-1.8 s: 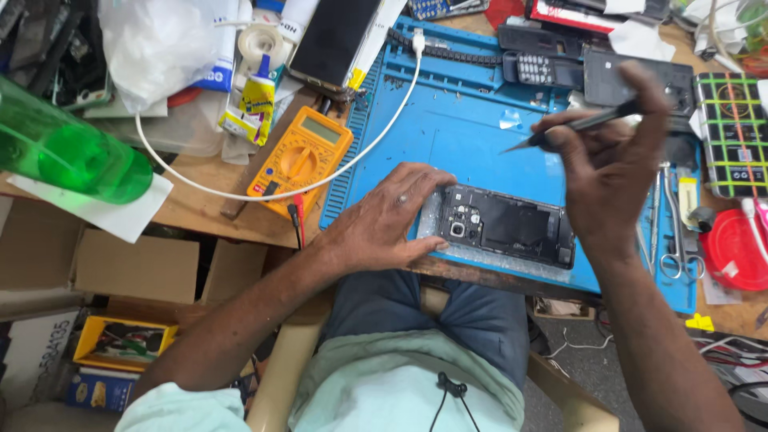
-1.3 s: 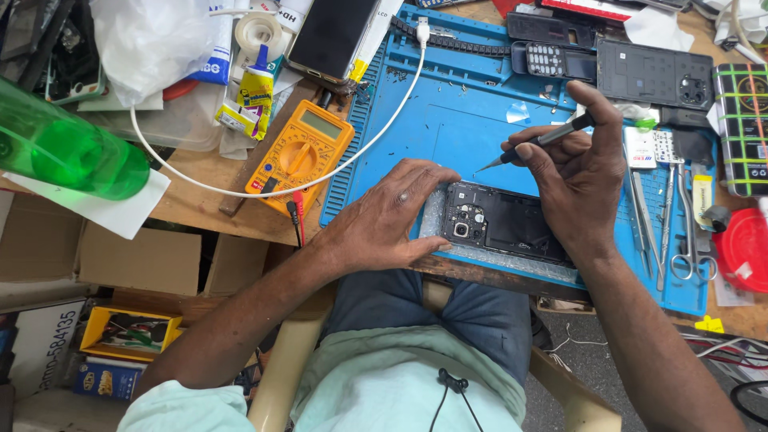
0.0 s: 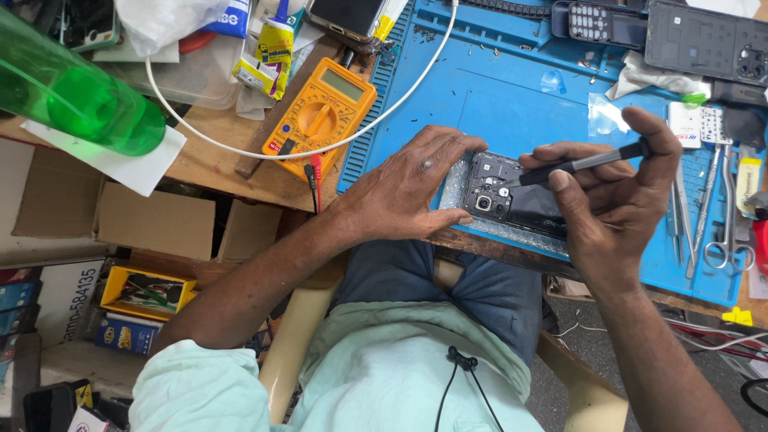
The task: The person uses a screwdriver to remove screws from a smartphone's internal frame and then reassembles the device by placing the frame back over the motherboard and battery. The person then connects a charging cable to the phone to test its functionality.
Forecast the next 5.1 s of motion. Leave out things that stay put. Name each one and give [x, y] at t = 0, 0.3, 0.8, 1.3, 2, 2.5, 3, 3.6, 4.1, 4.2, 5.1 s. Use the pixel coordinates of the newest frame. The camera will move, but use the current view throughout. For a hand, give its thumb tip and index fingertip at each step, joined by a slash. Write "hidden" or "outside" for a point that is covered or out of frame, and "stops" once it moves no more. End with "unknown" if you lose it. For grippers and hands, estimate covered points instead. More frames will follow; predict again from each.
precision screwdriver: [582, 163] [567, 162] [566, 165] [527, 184] [501, 180] [520, 165] [571, 172] [704, 145] stops
black smartphone with back cover removed: [526, 196] [526, 196] [526, 196] [526, 196] [526, 196] [526, 196] [526, 196] [549, 199] [558, 205] [570, 200] [663, 394]
left hand: [464, 222]/[482, 143] [463, 222]/[482, 144] [464, 222]/[481, 143] [467, 222]/[483, 143] [463, 219]/[479, 142] [465, 221]/[480, 143] [464, 222]/[483, 147] [461, 211]/[505, 134] [481, 169]/[499, 146] [488, 165]/[502, 143] [589, 256]/[598, 243]
right hand: [555, 172]/[623, 125] [541, 172]/[604, 124] [541, 174]/[603, 127] [503, 194]/[532, 142] [492, 190]/[498, 138] [482, 186]/[492, 123] [531, 180]/[552, 140] [580, 215]/[581, 174] [578, 211]/[585, 164] [540, 266]/[589, 159] [597, 348]/[626, 330]

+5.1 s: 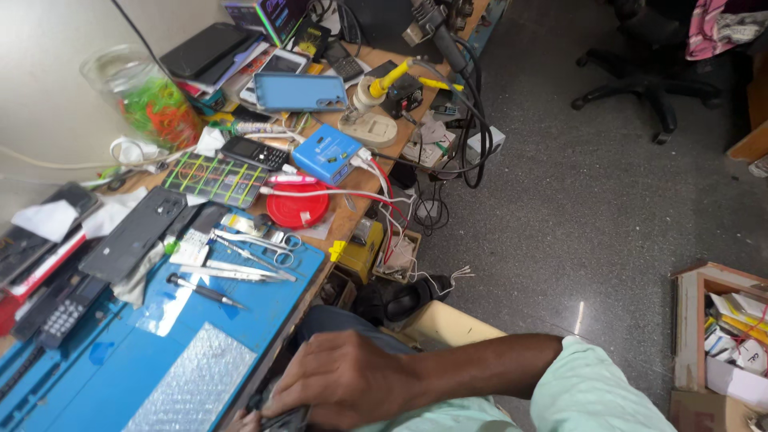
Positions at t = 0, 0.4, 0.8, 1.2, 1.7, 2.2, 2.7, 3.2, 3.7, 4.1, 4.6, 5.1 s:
black smartphone with back cover removed: [286, 421] [308, 394] [322, 431] outside [309, 398] outside outside [322, 360] [459, 381] [394, 370] [363, 429] outside
white multi-head charging cable: [442, 289] [442, 289] [442, 289] [442, 289] [442, 289] [442, 289] [442, 289] [429, 286] [451, 288] [454, 301] [515, 209] [436, 325]
left hand: [232, 395]/[218, 390] [309, 395]/[303, 395] [327, 421]/[323, 418] [326, 414]/[314, 405] [288, 386]/[261, 355] [265, 421]/[231, 395] outside/[203, 427] [293, 387]/[257, 359] [436, 365]/[434, 340] [363, 344]/[355, 314] [337, 395]/[337, 369] outside/[265, 407]
right hand: [299, 415]/[270, 403] [342, 366]/[336, 354] [348, 389]/[341, 384] [354, 371]/[348, 353] [346, 366]/[339, 345] [364, 379]/[357, 379] [403, 244]/[395, 236] [399, 311]/[395, 308] [466, 330]/[466, 327] [469, 307]/[475, 308] [555, 186]/[551, 183] [414, 254]/[400, 250]

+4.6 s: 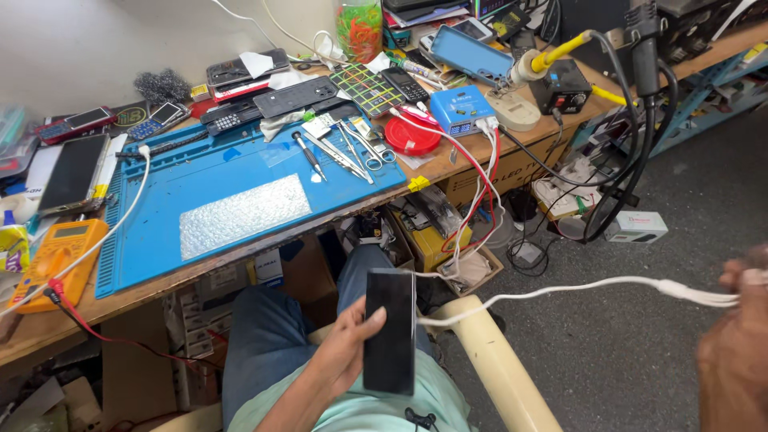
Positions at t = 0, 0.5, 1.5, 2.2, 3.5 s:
black smartphone with back cover removed: [390, 331] [352, 308] [325, 235] [319, 219] [365, 216]
white multi-head charging cable: [666, 287] [434, 306] [357, 361] [347, 360] [322, 364]
left hand: [386, 310]/[397, 297] [353, 333]/[337, 281] [320, 246]/[309, 217] [333, 243]/[290, 208] [346, 226]/[342, 194]
right hand: [745, 288]/[739, 280] [516, 236]/[505, 229] [399, 259]/[394, 244] [396, 262]/[397, 247] [401, 271]/[396, 249]

